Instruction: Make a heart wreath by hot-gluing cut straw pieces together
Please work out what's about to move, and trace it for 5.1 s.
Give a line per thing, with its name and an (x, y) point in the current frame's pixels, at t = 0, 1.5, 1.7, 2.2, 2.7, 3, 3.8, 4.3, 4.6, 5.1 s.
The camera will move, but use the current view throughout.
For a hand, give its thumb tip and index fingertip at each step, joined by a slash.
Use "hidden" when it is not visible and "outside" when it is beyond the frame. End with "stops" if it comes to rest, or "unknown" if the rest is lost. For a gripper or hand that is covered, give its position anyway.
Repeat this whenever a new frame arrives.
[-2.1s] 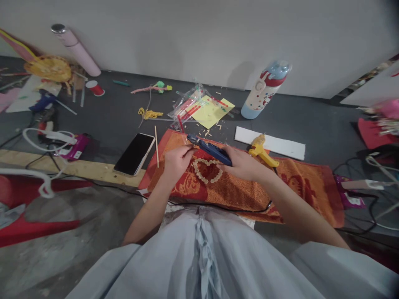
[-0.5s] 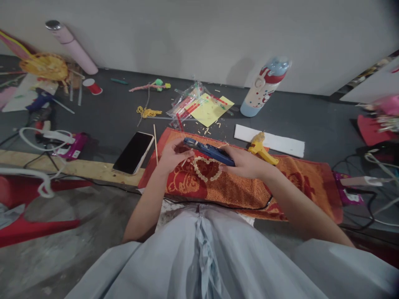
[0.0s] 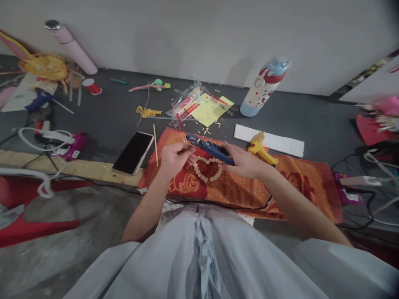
right hand: (219, 164)/(216, 150) (217, 161)/(220, 156) (216, 161)/(221, 159) (214, 161)/(220, 161) (214, 161)/(219, 160) (213, 162)/(217, 157) (217, 159)/(222, 157) (215, 158)/(221, 156) (215, 160)/(218, 153) (214, 162)/(218, 156)

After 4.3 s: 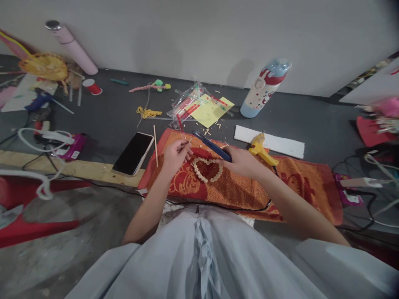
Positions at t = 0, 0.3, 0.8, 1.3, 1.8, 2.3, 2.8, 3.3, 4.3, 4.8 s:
blue pipe cutter: (211, 146) (209, 147) (206, 148) (205, 149) (205, 150) (205, 150) (204, 150) (205, 150) stops

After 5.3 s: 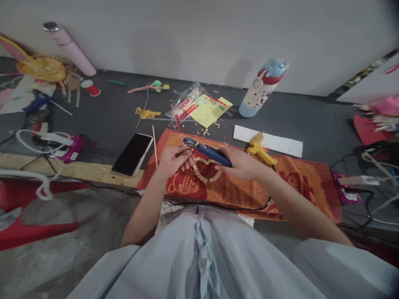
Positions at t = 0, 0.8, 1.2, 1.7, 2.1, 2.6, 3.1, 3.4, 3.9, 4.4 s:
thin pale straw stick: (190, 149) (190, 149) (189, 148) (188, 150) (189, 150) (189, 149) (185, 146) (184, 143) (187, 144) (187, 145)
left hand: (195, 152)/(193, 156) (195, 149)/(191, 158) (195, 149)/(190, 157) (193, 150)/(190, 156) (194, 150)/(188, 157) (195, 148)/(191, 157) (192, 149)/(190, 154) (189, 143)/(188, 149) (195, 143)/(191, 147) (195, 145)/(193, 150)

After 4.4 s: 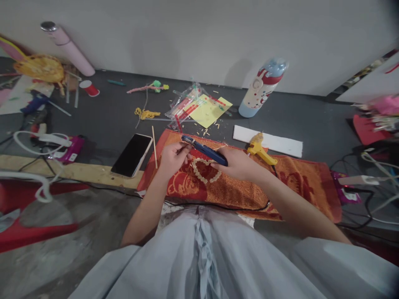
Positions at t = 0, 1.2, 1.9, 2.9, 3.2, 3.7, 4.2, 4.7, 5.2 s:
left hand: (195, 146)/(193, 150) (193, 148)/(188, 154) (193, 150)/(190, 152) (196, 150)/(192, 153) (196, 149)/(191, 152) (195, 155)/(191, 150) (196, 149)/(192, 149) (197, 150)/(191, 154) (198, 153)/(189, 156)
right hand: (211, 164)/(216, 159) (210, 165)/(215, 161) (212, 167)/(213, 157) (213, 164)/(214, 151) (213, 164)/(213, 153) (214, 170)/(215, 164) (214, 164)/(216, 155) (216, 163)/(214, 152) (219, 164)/(215, 148)

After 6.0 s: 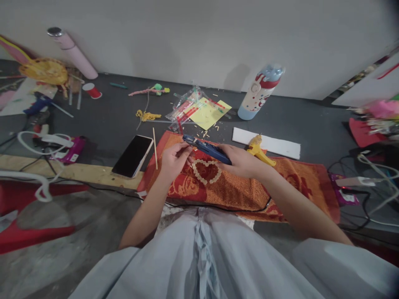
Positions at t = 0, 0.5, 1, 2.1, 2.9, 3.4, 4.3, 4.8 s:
blue pipe cutter: (206, 149) (205, 148) (205, 148) (204, 148) (207, 145) (211, 138) (221, 129) (222, 126)
clear and red plastic wrappers: (186, 105) (186, 105) (186, 105) (186, 105) (186, 105) (186, 105) (189, 98) (190, 96)
left hand: (195, 147)/(192, 148) (193, 148)/(192, 148) (193, 148)/(192, 148) (191, 148)/(191, 155) (192, 143)/(189, 148) (188, 146)/(189, 147) (185, 122)/(182, 120) (185, 114)/(185, 116)
right hand: (215, 163)/(214, 150) (213, 163)/(213, 152) (213, 163)/(215, 154) (209, 161)/(218, 162) (208, 158)/(218, 163) (222, 146)/(219, 160) (228, 134)/(215, 143) (229, 134)/(217, 144)

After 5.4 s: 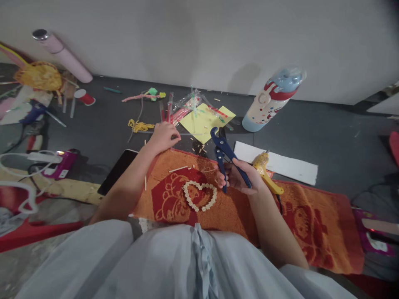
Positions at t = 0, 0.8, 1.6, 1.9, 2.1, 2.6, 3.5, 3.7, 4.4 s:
blue pipe cutter: (222, 145) (224, 147) (229, 144) (229, 144) (231, 143) (233, 140) (235, 138) stops
thin pale straw stick: (178, 169) (178, 169) (178, 169) (178, 169) (185, 166) (202, 160) (206, 170) stops
left hand: (179, 138)/(178, 140) (193, 167)/(192, 168) (185, 144)/(185, 147) unknown
right hand: (230, 159)/(215, 167) (234, 163)/(219, 171) (239, 161)/(223, 169) (240, 160)/(225, 169) (241, 158)/(222, 166) (243, 157)/(223, 164) (244, 156)/(228, 163) stops

